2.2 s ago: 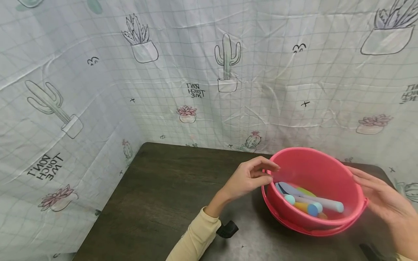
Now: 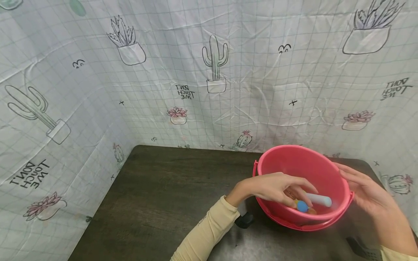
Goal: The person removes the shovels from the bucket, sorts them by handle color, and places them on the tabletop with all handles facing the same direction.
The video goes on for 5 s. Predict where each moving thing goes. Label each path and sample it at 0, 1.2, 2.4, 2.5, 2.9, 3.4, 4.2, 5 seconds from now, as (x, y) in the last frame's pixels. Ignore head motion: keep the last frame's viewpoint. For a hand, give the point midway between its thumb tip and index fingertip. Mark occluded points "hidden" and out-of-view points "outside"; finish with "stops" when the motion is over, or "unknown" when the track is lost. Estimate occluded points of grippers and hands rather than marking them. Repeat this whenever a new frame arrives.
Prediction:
green shovel with yellow handle: (296, 204) (295, 196) (283, 183) (283, 183) (282, 181) (278, 171) (248, 148) (231, 138)
left hand: (314, 202) (310, 177) (294, 156) (293, 155) (290, 152) (276, 140) (247, 127) (243, 142)

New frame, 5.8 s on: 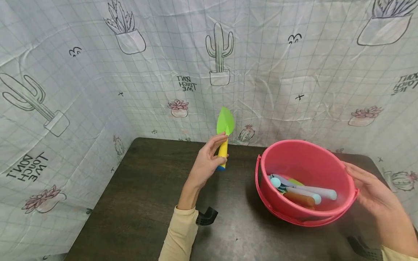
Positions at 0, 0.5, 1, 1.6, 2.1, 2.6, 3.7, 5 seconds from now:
green shovel with yellow handle: (225, 138) (225, 143) (218, 145) (204, 155) (200, 161) (198, 164) (191, 158) (192, 162)
left hand: (233, 147) (227, 152) (225, 153) (216, 158) (212, 165) (208, 168) (199, 163) (233, 143)

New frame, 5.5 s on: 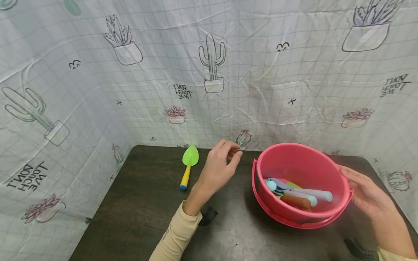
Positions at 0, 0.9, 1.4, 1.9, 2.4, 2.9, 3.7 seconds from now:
pale green shovel with wooden handle: (287, 199) (287, 199) (287, 199) (287, 199) (287, 199) (287, 199) (309, 195)
left hand: (248, 152) (278, 168) (284, 176) (292, 182) (305, 190) (315, 199) (314, 201)

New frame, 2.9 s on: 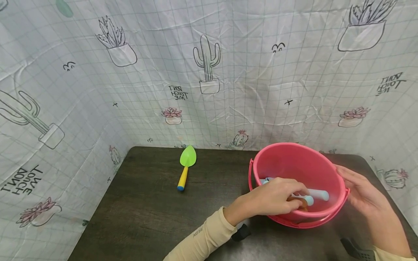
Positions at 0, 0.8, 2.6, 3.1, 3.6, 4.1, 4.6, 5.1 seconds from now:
pale green shovel with wooden handle: (299, 203) (301, 197) hidden (285, 177) (280, 178) (270, 165) (253, 150) (240, 157)

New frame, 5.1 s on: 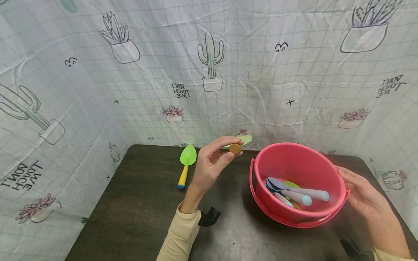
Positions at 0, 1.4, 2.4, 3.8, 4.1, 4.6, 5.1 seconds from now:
pale green shovel with wooden handle: (238, 144) (225, 150) (219, 152) (216, 157) (214, 159) (213, 162) (212, 165)
left hand: (244, 147) (225, 155) (222, 158) (221, 162) (221, 164) (220, 166) (218, 167)

